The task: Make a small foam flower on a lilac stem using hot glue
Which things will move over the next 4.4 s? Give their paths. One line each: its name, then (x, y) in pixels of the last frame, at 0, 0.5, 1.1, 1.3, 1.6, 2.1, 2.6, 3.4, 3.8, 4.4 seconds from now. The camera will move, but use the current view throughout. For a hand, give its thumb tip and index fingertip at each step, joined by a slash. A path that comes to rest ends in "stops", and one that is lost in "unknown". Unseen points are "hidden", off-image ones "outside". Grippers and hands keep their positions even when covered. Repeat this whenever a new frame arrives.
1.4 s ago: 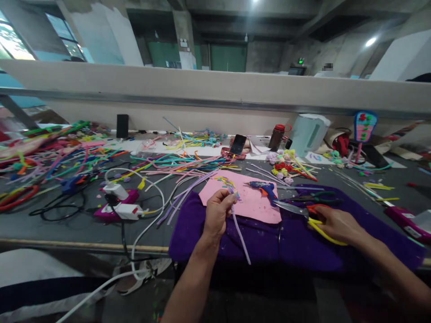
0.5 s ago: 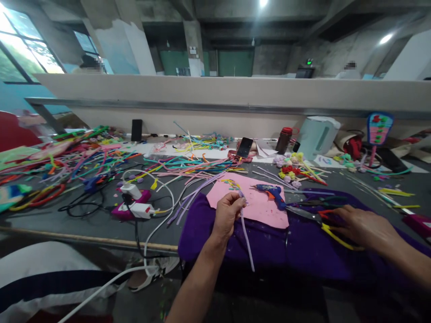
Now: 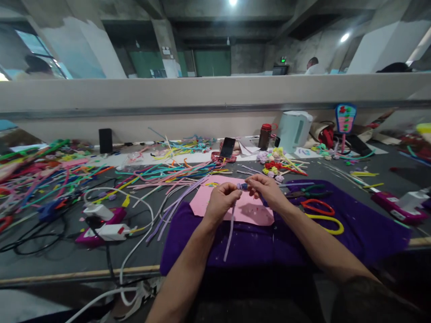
lilac pipe cleaner stem: (232, 224) (235, 222) (240, 223) (245, 221) (247, 226) (251, 227) (245, 226) (247, 225) (247, 223) (249, 222)
right hand: (250, 182)/(246, 184) (241, 200)/(240, 198) (240, 196)/(241, 202) (242, 195)/(244, 200) (242, 199)/(245, 203) (243, 200)/(244, 205) (240, 199)/(243, 204) (243, 195)/(244, 201) stops

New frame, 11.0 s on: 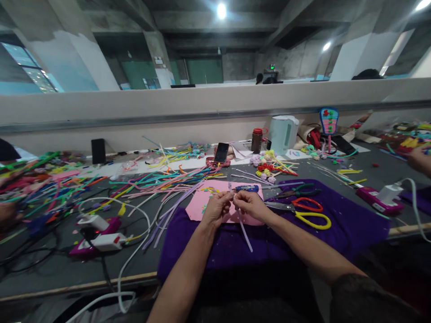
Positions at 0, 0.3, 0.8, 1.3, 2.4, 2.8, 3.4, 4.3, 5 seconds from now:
lilac pipe cleaner stem: (240, 221) (241, 222) (241, 220) (240, 221) (233, 222) (216, 220) (228, 218) (208, 217) (211, 216)
left hand: (234, 193)/(230, 199) (234, 194)/(231, 198) (233, 194)/(231, 199) (233, 194)/(231, 199) (232, 193)/(232, 199) (221, 188)/(219, 195) (228, 191)/(228, 194) (212, 186)/(212, 189) (213, 186)/(213, 188)

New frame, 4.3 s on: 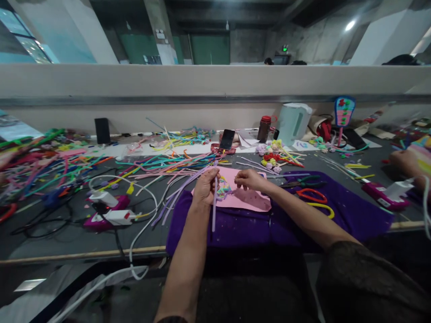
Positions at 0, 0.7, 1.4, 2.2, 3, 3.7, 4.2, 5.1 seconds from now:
lilac pipe cleaner stem: (215, 200) (217, 199) (218, 200) (230, 204) (233, 206) (235, 206) (235, 206) (238, 203)
left hand: (220, 170)/(219, 174) (220, 170)/(220, 172) (223, 171)/(222, 175) (236, 177)/(235, 182) (238, 179)/(239, 183) (239, 178)/(237, 184) (238, 177)/(238, 184) (243, 179)/(241, 184)
right hand: (236, 182)/(237, 186) (238, 192)/(236, 191) (238, 184)/(236, 183) (241, 181)/(238, 180) (243, 179)/(242, 178) (241, 179)/(241, 183) (241, 179)/(241, 181) (243, 179)/(244, 181)

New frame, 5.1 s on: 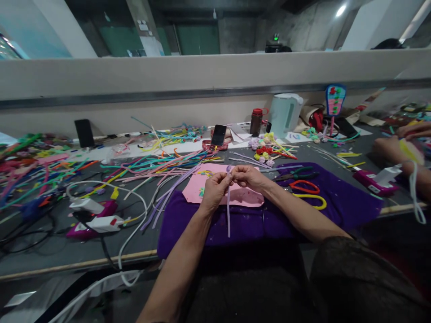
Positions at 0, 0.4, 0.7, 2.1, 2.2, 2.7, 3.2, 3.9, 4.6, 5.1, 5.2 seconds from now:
lilac pipe cleaner stem: (228, 202) (223, 201) (222, 202) (219, 202) (219, 201) (223, 199) stops
blue hot glue gun: (243, 178) (243, 178) (243, 178) (250, 150) (251, 151) (252, 160) (246, 167) stops
left hand: (232, 176)/(232, 181) (226, 173)/(225, 181) (225, 173)/(225, 181) (220, 172)/(221, 179) (218, 172)/(220, 178) (217, 170)/(219, 178) (219, 171)/(219, 177) stops
right hand: (233, 176)/(235, 178) (253, 158)/(249, 160) (281, 172)/(280, 176) (256, 165)/(251, 162) (255, 167)/(252, 164) (253, 175)/(247, 175) (250, 179)/(247, 187) (250, 178)/(248, 184) (249, 178)/(249, 186) (248, 179)/(250, 190) (249, 179)/(251, 189)

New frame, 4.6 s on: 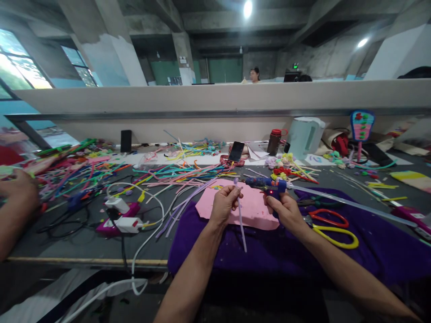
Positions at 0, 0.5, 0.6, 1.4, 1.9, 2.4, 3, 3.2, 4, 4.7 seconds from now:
lilac pipe cleaner stem: (240, 215) (240, 215) (240, 215) (240, 215) (236, 220) (237, 221) (242, 228) (244, 231) (237, 231) (232, 233)
blue hot glue gun: (268, 186) (267, 186) (268, 186) (267, 186) (265, 188) (261, 189) (257, 190) stops
left hand: (241, 188)/(240, 194) (240, 188)/(239, 194) (240, 188)/(239, 194) (241, 188)/(239, 195) (237, 188)/(238, 196) (240, 189)/(241, 197) (251, 196)/(250, 204) (253, 197)/(252, 206) (255, 201)/(255, 207) (257, 207)/(256, 212)
right hand: (269, 198)/(267, 206) (267, 199)/(269, 210) (268, 199)/(269, 210) (268, 199)/(268, 209) (267, 193)/(268, 196) (262, 190)/(263, 196) (259, 199)/(255, 196) (257, 201)/(255, 200) (265, 202)/(263, 203) (266, 202)/(261, 201)

